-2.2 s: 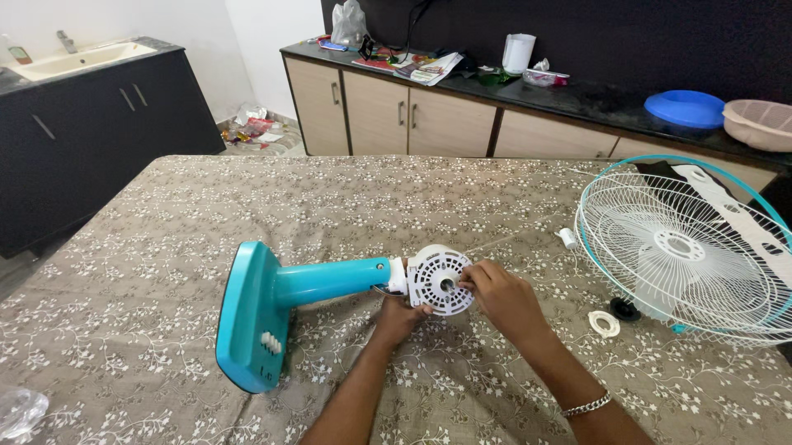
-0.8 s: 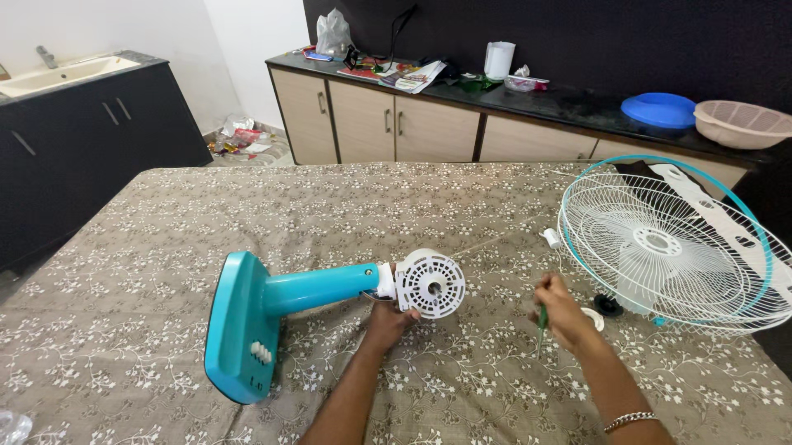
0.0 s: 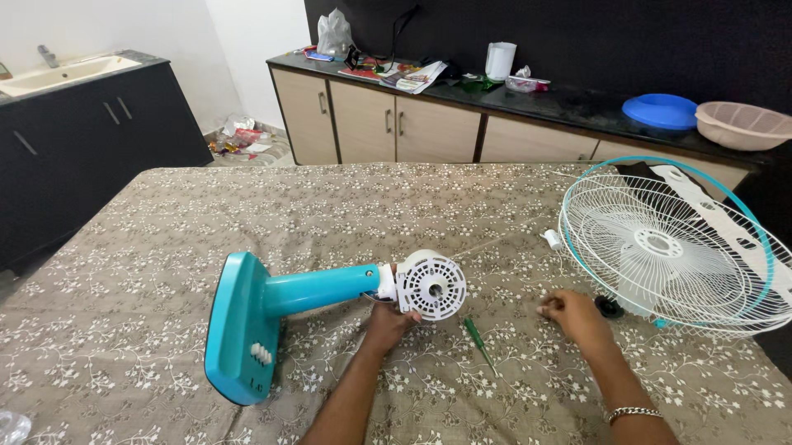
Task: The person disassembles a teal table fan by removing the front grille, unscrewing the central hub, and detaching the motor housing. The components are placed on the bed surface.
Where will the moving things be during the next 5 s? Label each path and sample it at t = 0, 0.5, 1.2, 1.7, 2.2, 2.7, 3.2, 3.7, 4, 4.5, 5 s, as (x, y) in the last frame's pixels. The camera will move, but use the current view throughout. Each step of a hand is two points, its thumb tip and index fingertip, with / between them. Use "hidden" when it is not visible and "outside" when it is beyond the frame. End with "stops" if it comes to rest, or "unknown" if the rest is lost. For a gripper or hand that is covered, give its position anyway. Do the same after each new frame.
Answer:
green-handled screwdriver: (476, 339) (476, 339) (476, 335) (479, 298) (459, 300) (462, 305) (463, 306) (456, 305) (447, 298) stops
right hand: (539, 310)/(541, 309) (536, 302)/(539, 299) (476, 345)/(488, 338) (479, 310)/(475, 302) (458, 309)/(460, 295) (455, 310)/(465, 300) (453, 311)/(467, 301) (441, 311)/(449, 290) (441, 315)/(438, 294) (445, 314)/(438, 296) (443, 326)/(440, 306)

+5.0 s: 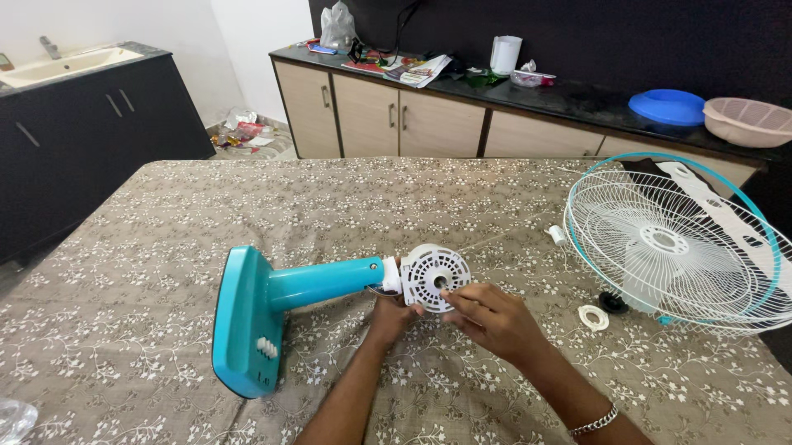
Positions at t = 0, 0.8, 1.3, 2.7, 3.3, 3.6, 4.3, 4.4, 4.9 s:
green-handled screwdriver: (450, 295) (451, 299) (444, 297) (450, 302) (450, 301) (460, 306) (465, 301) (476, 293) (463, 273)
right hand: (448, 320)/(445, 300) (447, 330)/(447, 305) (449, 319)/(439, 302) (446, 322)/(446, 314) (455, 321)/(449, 312) (452, 315)/(456, 299) (459, 311)/(456, 296) (476, 300)/(481, 283) (463, 280)/(469, 266)

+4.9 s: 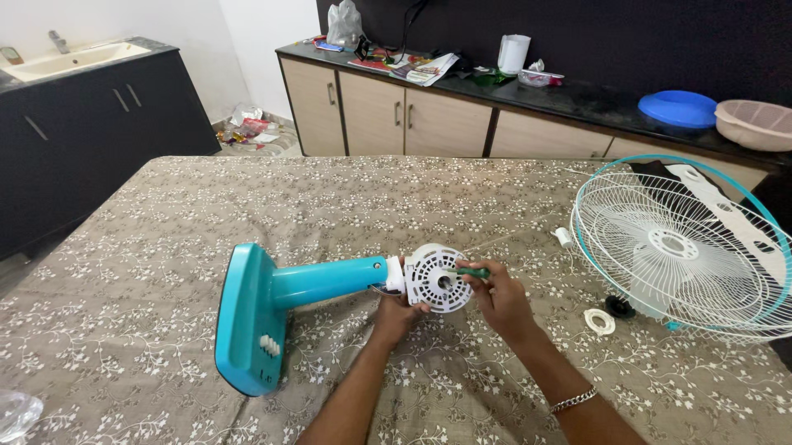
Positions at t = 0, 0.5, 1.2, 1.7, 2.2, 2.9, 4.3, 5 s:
green-handled screwdriver: (468, 272) (462, 270) (445, 267) (446, 265) (453, 265) (448, 263) (454, 259) (458, 258)
right hand: (468, 280)/(474, 265) (465, 277)/(469, 266) (436, 280)/(428, 260) (441, 276)/(439, 259) (461, 272)/(451, 260) (447, 279)/(447, 260) stops

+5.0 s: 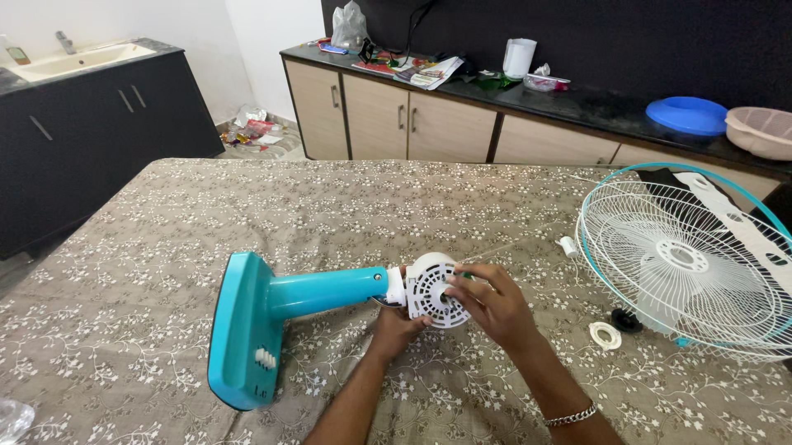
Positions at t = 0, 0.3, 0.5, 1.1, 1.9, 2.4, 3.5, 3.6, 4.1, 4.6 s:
right hand: (451, 296)/(453, 280) (456, 290)/(470, 274) (463, 283)/(470, 267) (468, 281)/(478, 266) (450, 291)/(456, 271) (452, 289)/(457, 275) (466, 292)/(459, 269) (465, 296)/(458, 277) (462, 299)/(453, 281) (452, 297)/(439, 279)

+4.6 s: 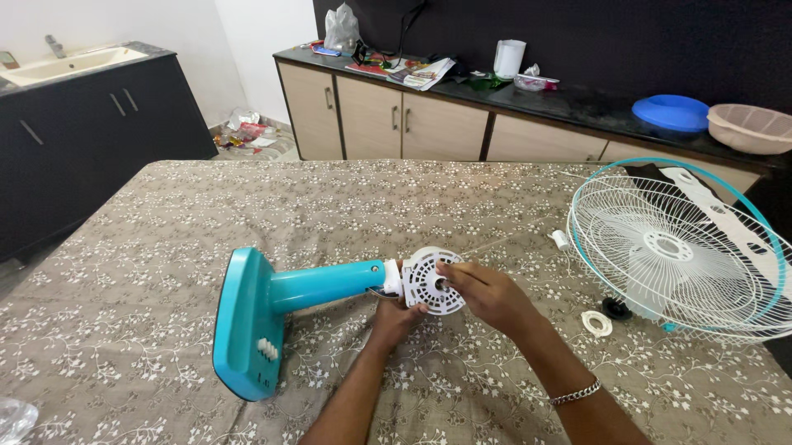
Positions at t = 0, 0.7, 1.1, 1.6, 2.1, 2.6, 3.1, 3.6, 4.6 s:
right hand: (449, 287)/(437, 269) (452, 289)/(446, 269) (451, 279)/(445, 264) (459, 280)/(446, 262) (456, 277)/(453, 256) (447, 279)/(439, 259) (453, 277)/(444, 251) (452, 280)/(440, 265) (452, 280)/(444, 265)

